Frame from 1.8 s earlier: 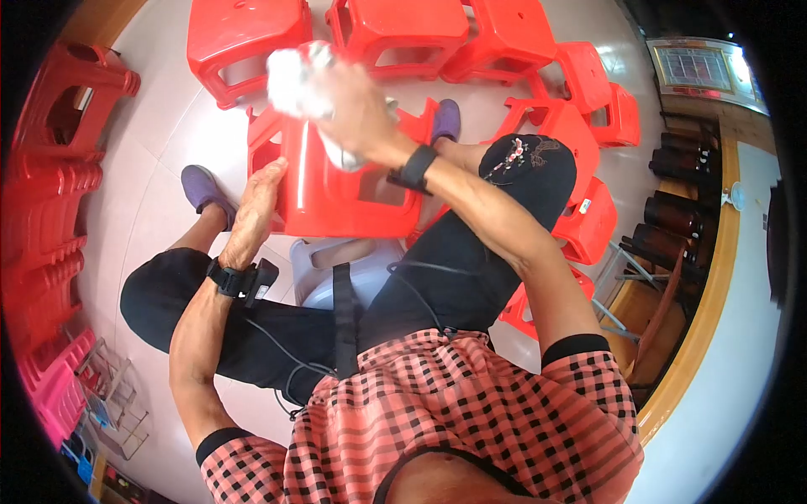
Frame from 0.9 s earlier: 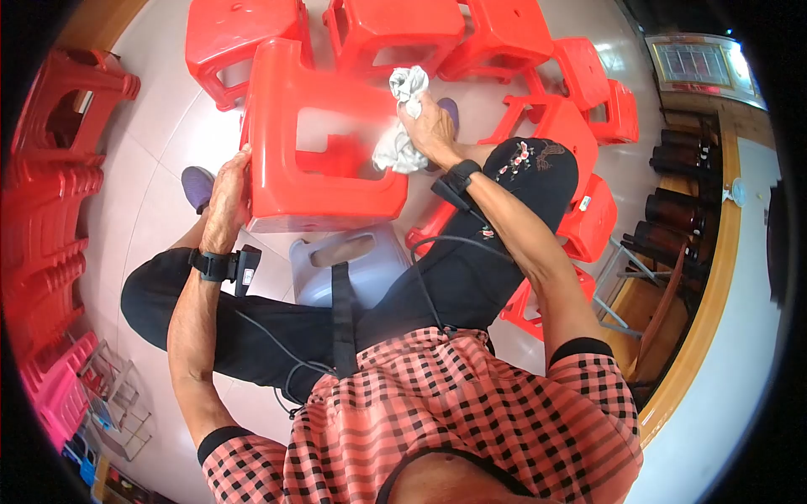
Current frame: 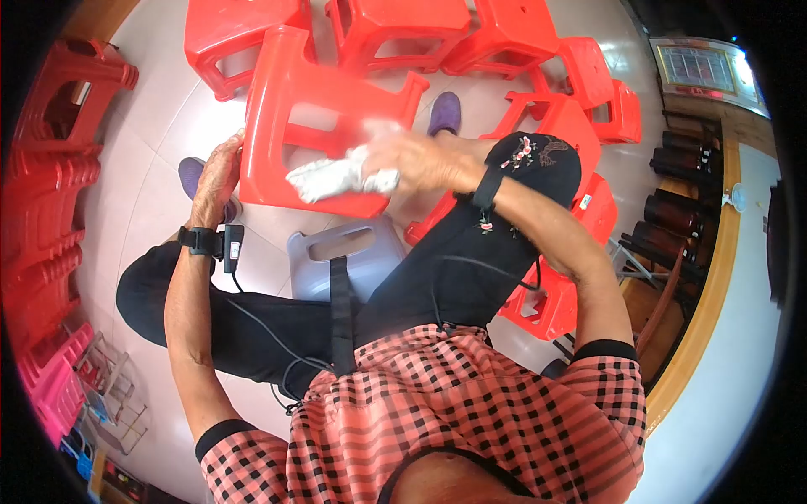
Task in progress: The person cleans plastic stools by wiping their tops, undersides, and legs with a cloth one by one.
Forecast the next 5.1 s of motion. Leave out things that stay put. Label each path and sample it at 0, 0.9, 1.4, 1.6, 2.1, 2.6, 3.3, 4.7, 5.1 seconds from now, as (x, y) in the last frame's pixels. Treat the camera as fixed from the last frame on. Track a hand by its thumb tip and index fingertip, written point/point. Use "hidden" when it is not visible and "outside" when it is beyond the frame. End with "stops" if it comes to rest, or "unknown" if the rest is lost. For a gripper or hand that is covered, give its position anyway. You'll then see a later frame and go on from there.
white cloth: (340, 176) (341, 189) (406, 88) (402, 88) (380, 50) (317, 148) (364, 85) (413, 94) (412, 94)
red plastic stool: (322, 129) (302, 146) (298, 143) (295, 138) (327, 127) (320, 119) (337, 141) (320, 134) (317, 131)
left hand: (237, 133)/(256, 131) (224, 145)/(230, 150) (331, 191)/(321, 176) (334, 183)/(318, 183) (317, 145)/(312, 154) (259, 125)/(283, 143) (268, 133)/(287, 140) (229, 124)/(248, 123) (227, 125)/(239, 126)
right hand: (380, 184)/(364, 174) (349, 231)/(340, 213) (411, 78)/(424, 72) (402, 82)/(407, 78) (361, 46)/(380, 31) (312, 202)/(316, 179) (358, 57)/(369, 50) (428, 88)/(441, 82) (414, 88)/(434, 80)

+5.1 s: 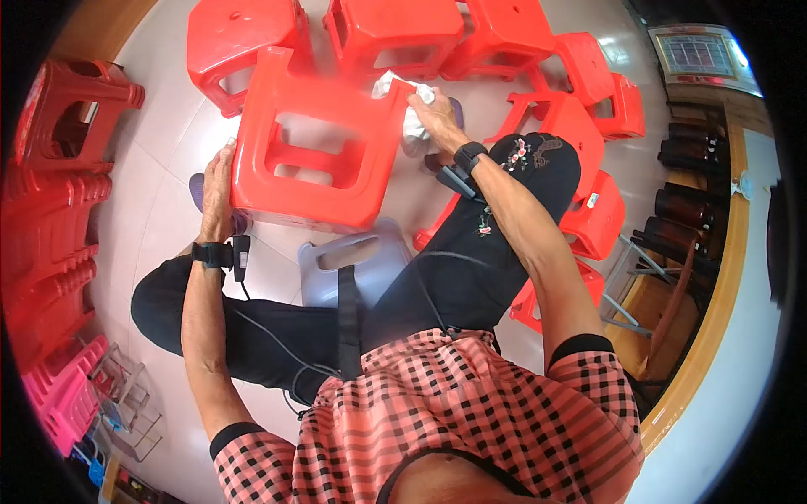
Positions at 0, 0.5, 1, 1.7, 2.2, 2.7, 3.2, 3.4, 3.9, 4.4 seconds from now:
white cloth: (409, 103) (386, 93) (326, 109) (402, 85) (349, 92) (329, 152) (224, 182) (252, 103) (391, 107) (299, 59)
red plastic stool: (318, 145) (324, 156) (314, 157) (320, 163) (309, 155) (304, 153) (300, 122) (294, 147) stops
left hand: (231, 143)/(243, 143) (276, 171)/(246, 135) (262, 168)/(237, 137) (258, 169)/(249, 139) (238, 161)/(234, 145) (236, 161)/(234, 147) (220, 172)/(233, 165) (215, 169)/(225, 167) (213, 168)/(229, 169) (220, 167)/(233, 168)
right hand: (409, 97)/(430, 88) (345, 126)/(356, 106) (318, 149)/(314, 129) (399, 88)/(412, 76) (377, 69)/(375, 48) (326, 139)/(337, 110) (248, 179)/(238, 144) (263, 87)/(261, 64) (403, 99)/(409, 105) (310, 54)/(321, 52)

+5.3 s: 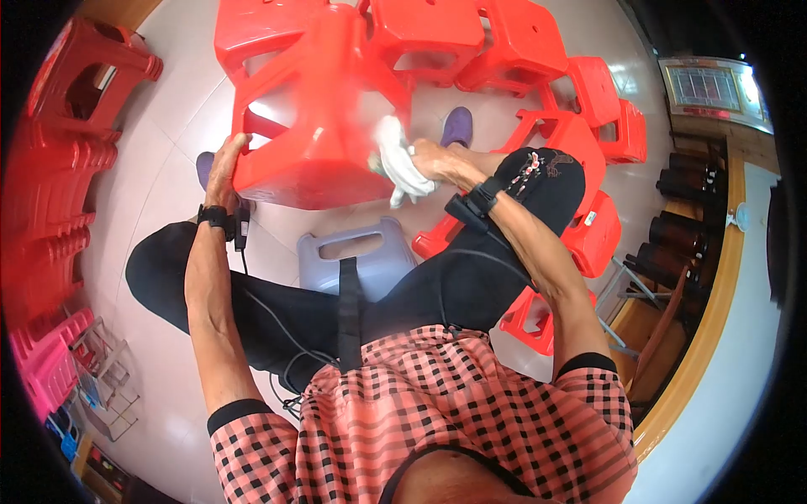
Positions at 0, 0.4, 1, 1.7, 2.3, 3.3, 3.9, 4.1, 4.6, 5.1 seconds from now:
white cloth: (398, 160) (403, 146) (419, 124) (375, 207) (402, 107) (373, 144) (356, 137) (343, 172) (326, 158) (304, 132)
red plastic stool: (322, 123) (324, 127) (353, 140) (332, 166) (344, 183) (361, 167) (366, 162) (367, 161) (371, 161) (375, 163)
left hand: (244, 135)/(249, 135) (263, 137)/(263, 136) (310, 157)/(283, 111) (337, 156)/(302, 97) (275, 133)/(276, 101) (279, 150)/(281, 135) (286, 144)/(291, 128) (287, 143)/(291, 128) (285, 129)/(287, 132) (258, 118)/(278, 120)
right hand: (395, 163)/(407, 166) (397, 146)/(390, 152) (437, 113)/(432, 118) (370, 196)/(355, 182) (426, 96)/(410, 95) (363, 168)/(367, 153) (338, 150)/(343, 137) (336, 163)/(340, 161) (321, 147)/(317, 140) (316, 122)/(300, 112)

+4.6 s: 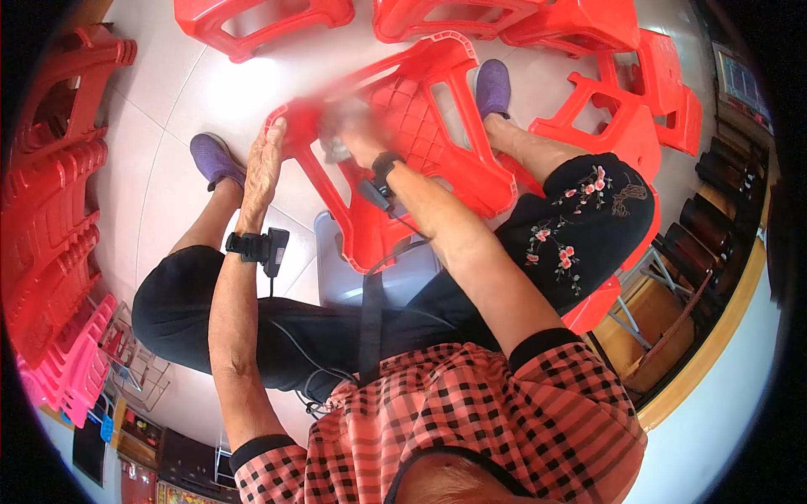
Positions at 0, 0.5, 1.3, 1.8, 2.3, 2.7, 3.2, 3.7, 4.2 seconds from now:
white cloth: (338, 132) (297, 139) (334, 123) (417, 45) (409, 70) (442, 131) (492, 157) (390, 160) (398, 199)
red plastic stool: (393, 149) (398, 151) (413, 137) (405, 145) (391, 142) (397, 141) (401, 150) stops
left hand: (278, 121)/(285, 115) (240, 111)/(270, 103) (297, 130)/(301, 114) (289, 130)/(295, 112) (290, 134)/(297, 114) (292, 133)/(300, 112) (293, 132)/(301, 111) (293, 134)/(300, 117) (290, 128)/(294, 112)
right hand: (331, 120)/(326, 111) (312, 124)/(290, 109) (329, 125)/(326, 115) (438, 52)/(436, 46) (423, 88)/(424, 81) (446, 139)/(449, 135) (501, 159)/(502, 149) (391, 170)/(389, 162) (396, 212)/(401, 206)

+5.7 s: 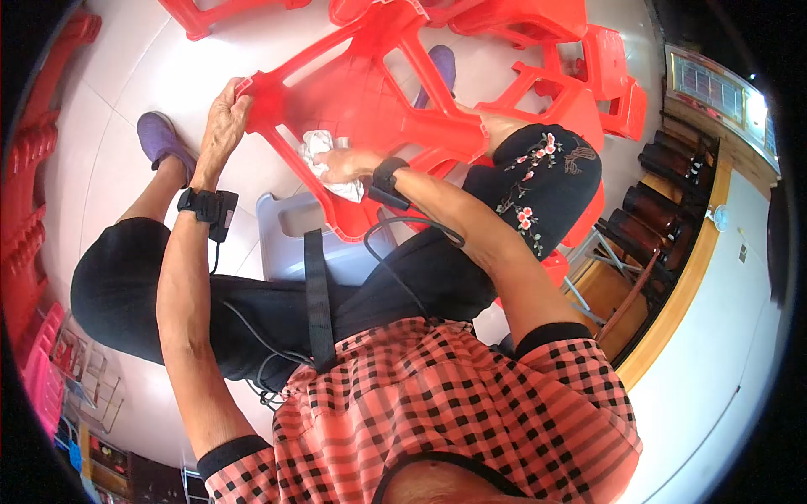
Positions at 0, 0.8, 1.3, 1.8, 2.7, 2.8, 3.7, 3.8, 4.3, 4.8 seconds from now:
white cloth: (328, 164) (356, 205) (322, 142) (307, 125) (386, 145) (394, 145) (365, 104) (382, 97) (432, 20) (269, 103)
red plastic stool: (359, 120) (362, 109) (362, 109) (368, 109) (311, 101) (308, 99) (313, 96) (323, 93) (329, 93) (319, 87)
left hand: (247, 97)/(257, 87) (244, 99)/(252, 87) (245, 97)/(251, 86) (230, 81)/(249, 84) (160, 98)/(192, 76) (152, 96)/(193, 74) (222, 103)/(210, 83) (245, 107)/(235, 83) (224, 85)/(233, 83) (215, 95)/(228, 97)
right hand: (323, 177)/(317, 163) (340, 219)/(344, 216) (292, 187)/(300, 157) (286, 164)/(294, 122) (350, 149)/(342, 142) (358, 145)/(352, 137) (352, 85)/(344, 79) (354, 77)/(352, 73) (367, 50)/(368, 34) (247, 111)/(265, 109)

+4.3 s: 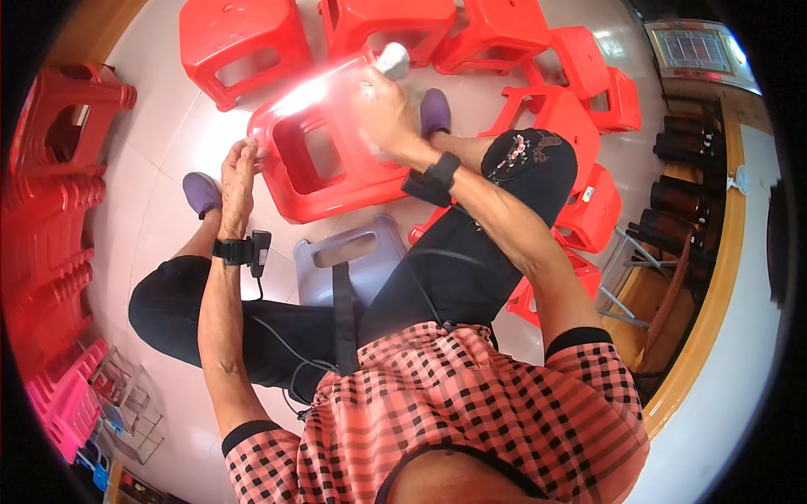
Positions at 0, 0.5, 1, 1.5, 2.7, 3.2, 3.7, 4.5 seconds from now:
white cloth: (388, 69) (290, 157) (349, 134) (407, 94) (330, 158) (380, 84) (393, 51) (397, 49)
red plastic stool: (330, 141) (329, 140) (301, 148) (338, 132) (346, 124) (371, 91) (379, 63) (376, 66)
red plastic stool: (242, 44) (242, 44) (242, 44) (242, 44) (242, 44) (242, 44) (231, 21) (224, 109)
left hand: (252, 143)/(259, 142) (246, 153)/(257, 156) (209, 159)/(230, 159) (273, 150)/(285, 162) (278, 154)/(295, 158) (265, 153)/(276, 162) (223, 43)/(227, 53) (196, 149)/(211, 146)
right hand: (347, 103)/(346, 91) (273, 165)/(288, 163) (332, 123)/(331, 132) (395, 89)/(390, 89) (333, 195)/(311, 168) (364, 102)/(358, 75) (384, 62)/(381, 37) (384, 59)/(381, 36)

